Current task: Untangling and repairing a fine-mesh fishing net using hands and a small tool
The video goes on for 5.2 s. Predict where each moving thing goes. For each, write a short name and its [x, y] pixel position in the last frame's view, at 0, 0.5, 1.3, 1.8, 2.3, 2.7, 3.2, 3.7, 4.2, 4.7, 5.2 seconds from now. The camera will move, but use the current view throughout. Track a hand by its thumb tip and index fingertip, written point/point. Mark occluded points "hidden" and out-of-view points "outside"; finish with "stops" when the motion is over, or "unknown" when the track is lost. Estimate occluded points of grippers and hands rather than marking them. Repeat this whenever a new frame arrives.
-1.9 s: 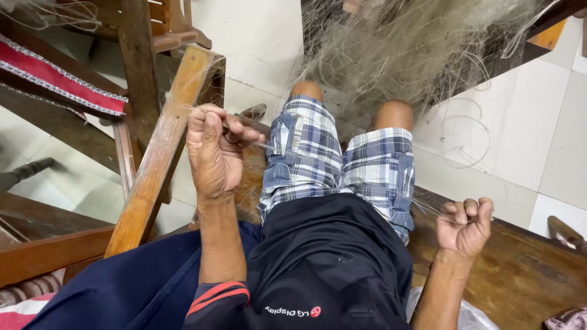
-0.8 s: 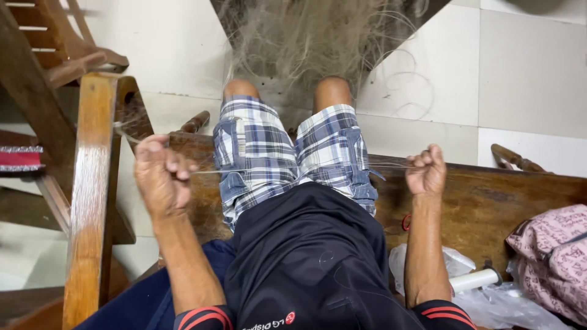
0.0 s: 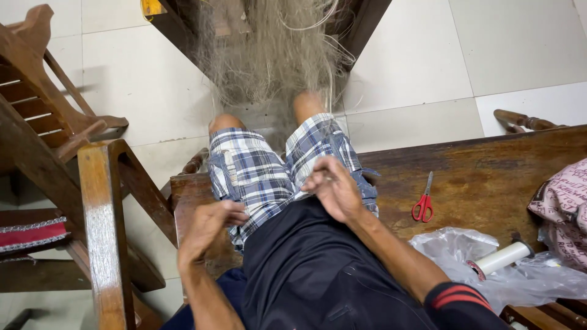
fine-mesh fishing net with edge line: [280, 197] [251, 189] [270, 213] [256, 204] [256, 209] [256, 169] [324, 173] [327, 156] [327, 130] [327, 134] [324, 124]
left hand: [233, 202]/[245, 205] [234, 212]/[266, 198] unknown
right hand: [332, 160]/[316, 165] [298, 171]/[286, 179] [396, 133]/[388, 133] [432, 130]/[428, 128] [443, 121]/[441, 121] [434, 126]/[435, 122] [357, 163]/[331, 158] [375, 137]/[365, 136] [393, 109]/[381, 101] [386, 101]/[373, 93] [380, 89]/[364, 85]

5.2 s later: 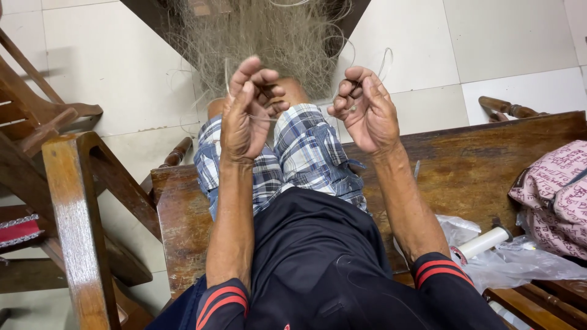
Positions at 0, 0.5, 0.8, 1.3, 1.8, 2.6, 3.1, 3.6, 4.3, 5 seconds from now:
fine-mesh fishing net with edge line: [307, 116] [306, 110] [304, 103] [307, 124] [308, 133] [313, 127] [318, 136] [324, 144] [331, 144] [342, 159]
left hand: [250, 84]/[255, 60] [234, 86]/[231, 52] [229, 81]/[225, 47] [229, 86]/[234, 62] [236, 89]/[244, 67] [243, 89]/[256, 65] [244, 112]/[258, 83] [268, 129]/[294, 105] [311, 142]/[315, 139] [311, 142]/[313, 140]
right hand: [366, 79]/[349, 74] [376, 75]/[358, 70] [387, 67]/[370, 60] [387, 75]/[372, 74] [396, 74]/[385, 47] [401, 72]/[391, 30] [395, 77]/[382, 30] [380, 94]/[366, 47] [394, 97]/[389, 54] [381, 155]/[382, 106]

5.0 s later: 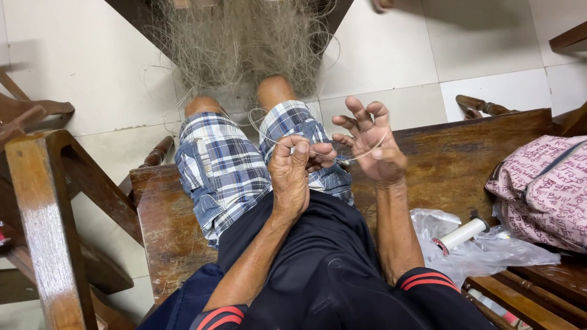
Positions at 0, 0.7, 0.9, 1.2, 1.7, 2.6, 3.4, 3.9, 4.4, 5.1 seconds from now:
fine-mesh fishing net with edge line: [332, 159] [330, 157] [329, 160] [334, 161] [313, 165] [321, 172] [335, 153] [282, 154] [197, 145] [194, 79]
left hand: [302, 142]/[304, 139] [307, 145]/[309, 142] [309, 149]/[310, 146] [309, 150]/[311, 147] [287, 159]/[288, 155] [305, 164]/[301, 158] [314, 137]/[311, 133] [262, 135]/[264, 133] [179, 129]/[191, 128] [154, 56]/[162, 61]
right hand: [371, 154]/[371, 106] [353, 103]/[334, 117] [377, 107]/[314, 110] [392, 109]/[301, 91] [368, 126]/[268, 98] [377, 147]/[281, 97] [400, 119]/[309, 44] [333, 127]/[255, 37] [228, 118]/outside [187, 33]/outside

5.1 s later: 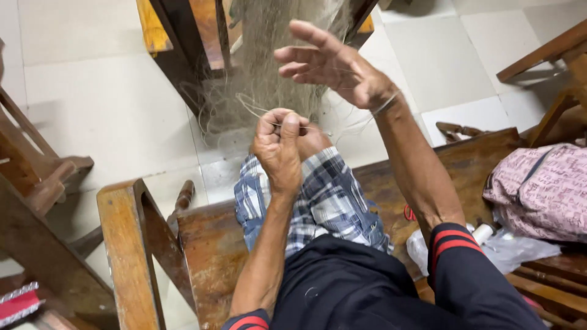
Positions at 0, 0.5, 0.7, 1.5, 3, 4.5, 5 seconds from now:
fine-mesh fishing net with edge line: [335, 126] [344, 61] [367, 81] [375, 156] [403, 180] [399, 179] [391, 184]
left hand: [293, 113]/[294, 115] [283, 48]/[282, 47] [317, 77]/[317, 78] [342, 151]/[340, 154] [372, 165]/[371, 167] [368, 171]/[366, 177] [366, 171]/[358, 177]
right hand: [366, 101]/[293, 26] [383, 38]/outside [398, 26]/outside [400, 120]/[351, 77] [432, 151]/[395, 89] [420, 144]/[382, 96] [402, 158]/[369, 112]

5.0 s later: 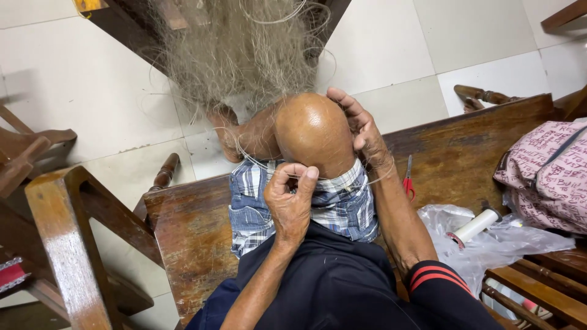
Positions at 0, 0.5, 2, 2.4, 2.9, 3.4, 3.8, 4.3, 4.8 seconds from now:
fine-mesh fishing net with edge line: [347, 183] [347, 182] [343, 188] [341, 189] [343, 188] [345, 191] [346, 195] stops
left hand: [315, 169]/[308, 174] [313, 169]/[308, 172] [310, 181]/[308, 182] [310, 183]/[308, 186] [310, 191]/[309, 195] [315, 197]/[313, 200] [312, 204]/[310, 206] [317, 210]/[314, 213] [313, 207]/[313, 206]
right hand: [360, 153]/[331, 90] [354, 152]/[332, 98] [422, 144]/[381, 96] [421, 143]/[379, 100] [430, 143]/[385, 104] [434, 134]/[387, 105] [437, 134]/[387, 107] [442, 140]/[389, 110] [441, 140]/[388, 110]

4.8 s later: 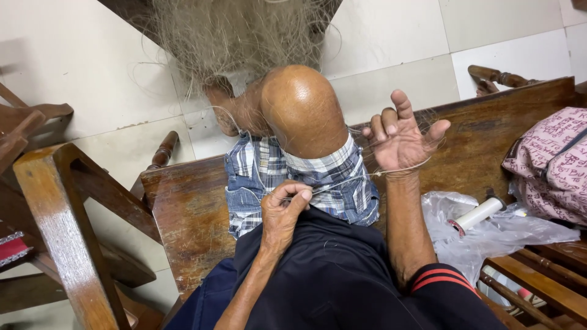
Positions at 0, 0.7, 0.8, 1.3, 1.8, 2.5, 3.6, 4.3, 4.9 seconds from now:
fine-mesh fishing net with edge line: [347, 182] [333, 170] [327, 169] [310, 172] [296, 178] [299, 187] [294, 181] [287, 176] [288, 175]
left hand: [310, 192]/[311, 190] [286, 181]/[289, 174] [282, 178]/[285, 171] [272, 175]/[273, 167] [270, 177]/[272, 171] [222, 165]/[206, 157] [225, 109]/[228, 118] [208, 108]/[220, 120] [187, 105]/[201, 113]
right hand: [451, 125]/[395, 91] [401, 122]/[383, 102] [386, 127]/[376, 110] [384, 154]/[366, 162] [332, 164]/[310, 156] [354, 162]/[342, 159] [360, 161]/[348, 155] [361, 162]/[349, 162] [362, 157]/[349, 148]

